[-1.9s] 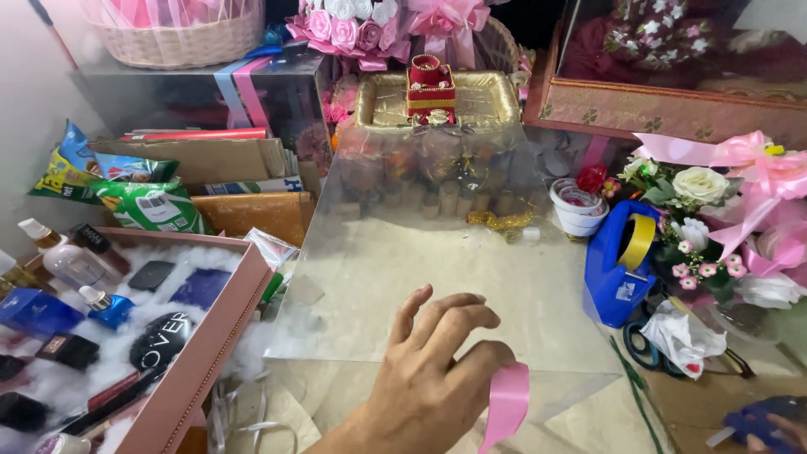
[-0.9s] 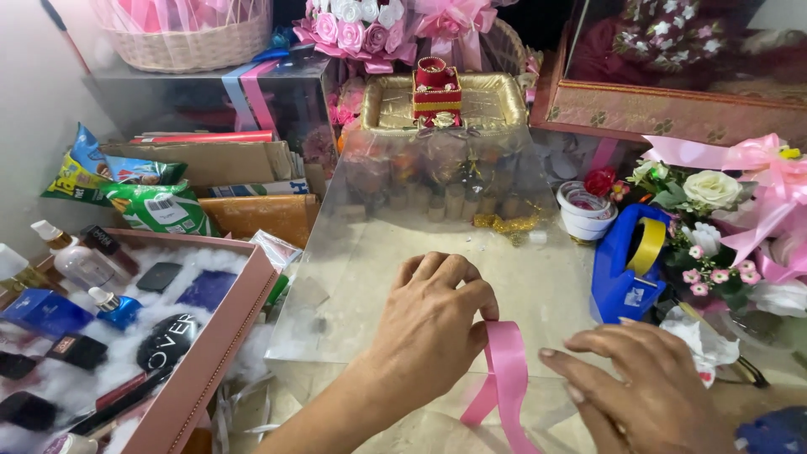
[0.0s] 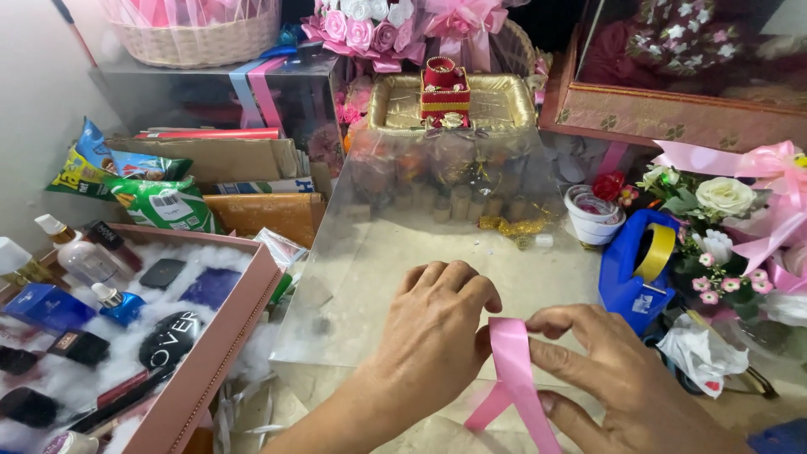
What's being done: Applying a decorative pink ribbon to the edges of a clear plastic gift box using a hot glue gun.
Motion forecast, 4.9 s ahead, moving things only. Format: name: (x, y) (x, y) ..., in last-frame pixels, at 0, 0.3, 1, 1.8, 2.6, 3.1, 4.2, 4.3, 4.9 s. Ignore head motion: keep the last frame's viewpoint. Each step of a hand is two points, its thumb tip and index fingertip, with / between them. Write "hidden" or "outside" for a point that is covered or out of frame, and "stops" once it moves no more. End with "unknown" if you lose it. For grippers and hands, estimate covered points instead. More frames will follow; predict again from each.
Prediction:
pink satin ribbon: (512, 372) (503, 316) (490, 240) (482, 274) stops
clear plastic gift box: (448, 265) (448, 265) (448, 265) (444, 263) (432, 276) (426, 293) (453, 273) (452, 284) (477, 274)
left hand: (492, 326)/(491, 305) (493, 318)/(473, 276) (506, 327)/(472, 290) (290, 350)/(305, 343) (245, 346)/(259, 325) (188, 331)/(215, 312) (246, 147)/(282, 148) (246, 147)/(278, 148) (310, 138)/(335, 151)
right hand: (539, 393)/(511, 347) (507, 274)/(488, 241) (497, 105)/(489, 127) (498, 121)/(506, 114) (511, 135)/(529, 164) (543, 150)/(564, 183) (669, 258)/(659, 272) (681, 278)/(675, 302) (684, 291)/(677, 294)

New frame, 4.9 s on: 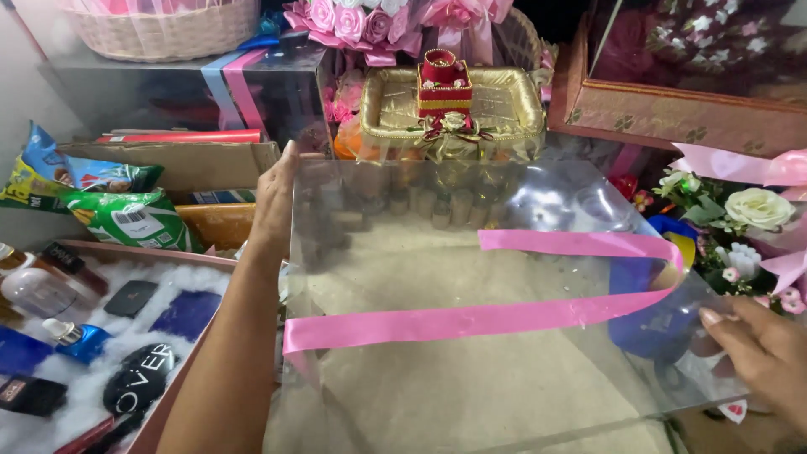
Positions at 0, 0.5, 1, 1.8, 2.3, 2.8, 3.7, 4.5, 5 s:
pink satin ribbon: (504, 317) (504, 317) (507, 333) (494, 305) (492, 297) (466, 310) (451, 307) (447, 310) (454, 310)
left hand: (291, 144)/(321, 156) (319, 270)/(307, 207) outside/(289, 334) outside/(260, 318) (294, 434)/(262, 302) (294, 436)/(255, 299) (290, 444)/(257, 306) (279, 409)/(260, 307) (272, 398)/(265, 310)
right hand: (707, 311)/(697, 312) (637, 281)/(631, 230) (650, 268)/(640, 256) (657, 269)/(649, 260) (725, 263)/(692, 261) (635, 304)/(597, 258) (588, 297)/(608, 313) (585, 296)/(612, 305) (596, 296)/(616, 309)

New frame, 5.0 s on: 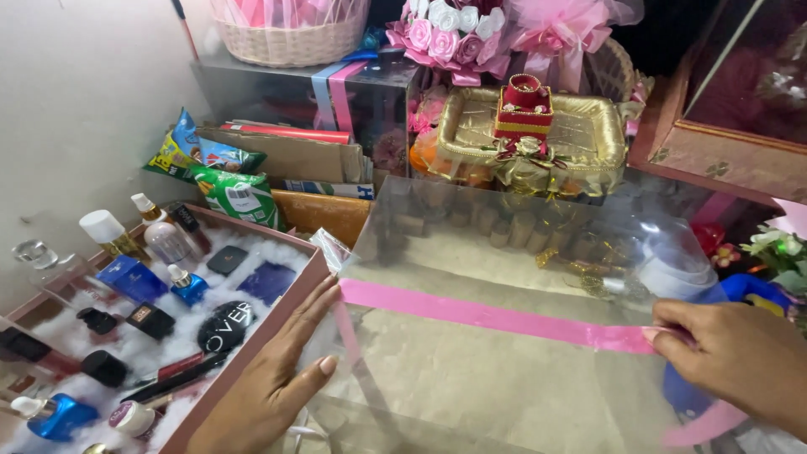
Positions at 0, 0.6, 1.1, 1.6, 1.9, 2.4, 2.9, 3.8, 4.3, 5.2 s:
pink satin ribbon: (504, 320) (519, 328) (551, 337) (537, 338) (540, 338) (551, 335) (549, 334) (527, 331) stops
left hand: (338, 358)/(340, 286) (448, 413)/(420, 299) outside/(537, 332) (554, 452)/(521, 328) (563, 449)/(523, 330) (570, 445)/(525, 332) (568, 446)/(524, 331) (357, 284)/(356, 249) (354, 291)/(353, 247) (347, 293)/(353, 247)
right hand: (656, 338)/(677, 355) (663, 345)/(685, 359) (681, 352)/(711, 362) (746, 378)/(781, 405) (750, 378)/(739, 395) (806, 370)/(785, 338) (661, 429)/(666, 364) (685, 413)/(680, 362) stops

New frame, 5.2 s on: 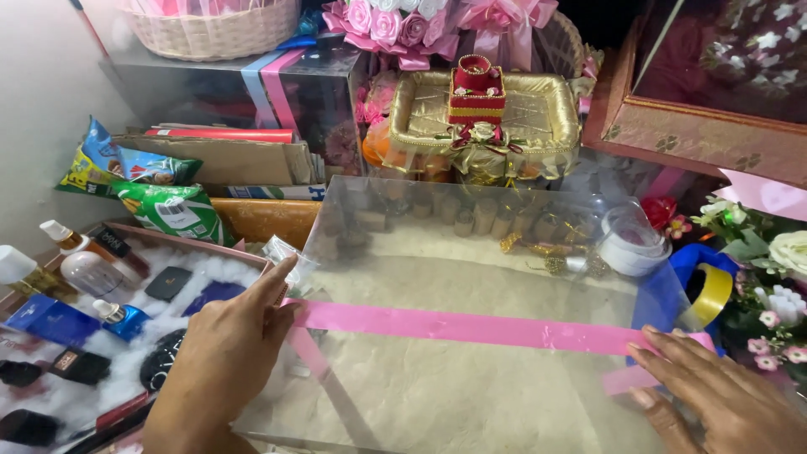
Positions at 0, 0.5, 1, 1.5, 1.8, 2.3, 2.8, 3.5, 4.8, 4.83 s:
left hand: (290, 309)/(294, 256) (283, 308)/(282, 250) (287, 325)/(282, 265) (262, 303)/(276, 262) (290, 303)/(292, 258) (287, 311)/(281, 254) stops
right hand: (640, 395)/(632, 340) (644, 392)/(636, 342) (642, 387)/(635, 336) (644, 379)/(638, 334) (640, 378)/(637, 334) (709, 370)/(708, 315) (703, 335)/(695, 286) (718, 337)/(688, 292) (614, 399)/(593, 378) (615, 400)/(594, 377)

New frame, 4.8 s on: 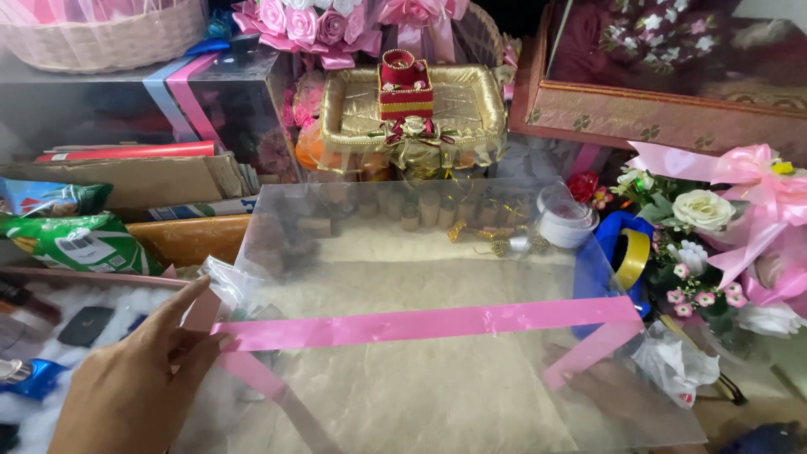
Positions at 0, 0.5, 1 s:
right hand: (565, 367)/(546, 348) (678, 367)/(688, 288) (635, 305)/(620, 314)

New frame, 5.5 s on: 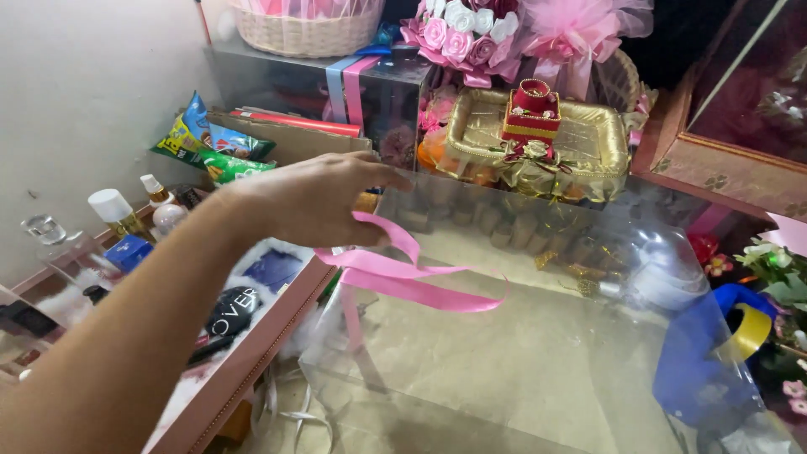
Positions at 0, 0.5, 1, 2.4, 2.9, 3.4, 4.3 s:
pink satin ribbon: (397, 275) (363, 262) (474, 271) stops
blue hot glue gun: hidden (675, 331) (549, 292) (540, 289) (541, 284) (546, 286) (550, 289)
left hand: (386, 241)/(411, 185) (465, 275)/(471, 280) (457, 270)/(454, 274) (448, 269)/(448, 276) stops

